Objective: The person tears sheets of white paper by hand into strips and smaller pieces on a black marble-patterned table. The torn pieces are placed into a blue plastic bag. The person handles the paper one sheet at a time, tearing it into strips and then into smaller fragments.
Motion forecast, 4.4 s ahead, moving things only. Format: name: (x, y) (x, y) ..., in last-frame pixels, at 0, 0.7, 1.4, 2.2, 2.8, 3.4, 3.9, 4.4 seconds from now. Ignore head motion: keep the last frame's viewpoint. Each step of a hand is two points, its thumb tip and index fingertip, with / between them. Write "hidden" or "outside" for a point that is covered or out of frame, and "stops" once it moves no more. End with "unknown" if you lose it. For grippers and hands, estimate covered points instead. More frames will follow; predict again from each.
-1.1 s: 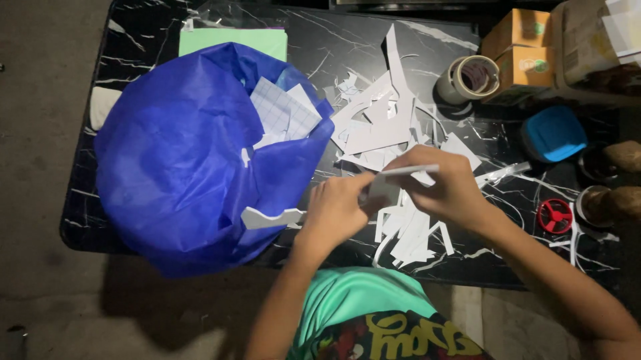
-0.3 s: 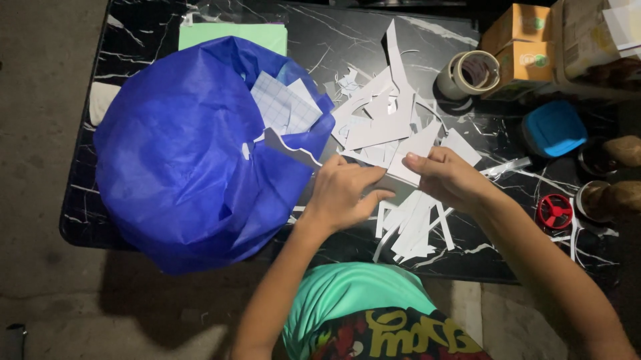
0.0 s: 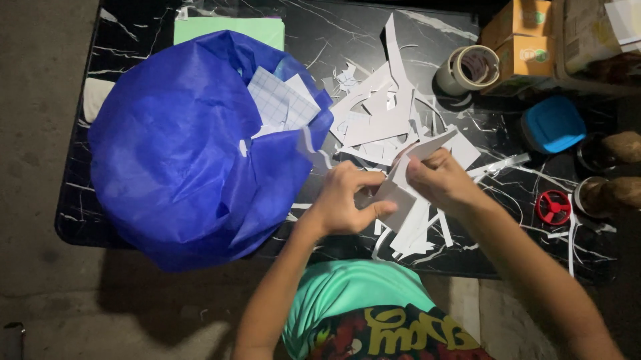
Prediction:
folded white paper sheet: (406, 190) (395, 172) (329, 182) (318, 221) (283, 176) (332, 169) (253, 146) (281, 143)
long white paper strip: hidden hidden hidden hidden hidden hidden (396, 180) (400, 162)
left hand: (392, 210)/(383, 194) (347, 212)/(392, 192) (288, 159)/(333, 167) (317, 225)/(309, 227) (277, 184)/(277, 170) (324, 183)/(313, 168) (269, 155)/(258, 144) (371, 190)/(365, 172)
right hand: (409, 167)/(397, 170) (402, 168)/(395, 155) (349, 217)/(339, 217) (314, 101)/(326, 88) (322, 194)/(310, 178) (339, 177)/(352, 178) (388, 152)/(381, 164) (416, 135)/(414, 121)

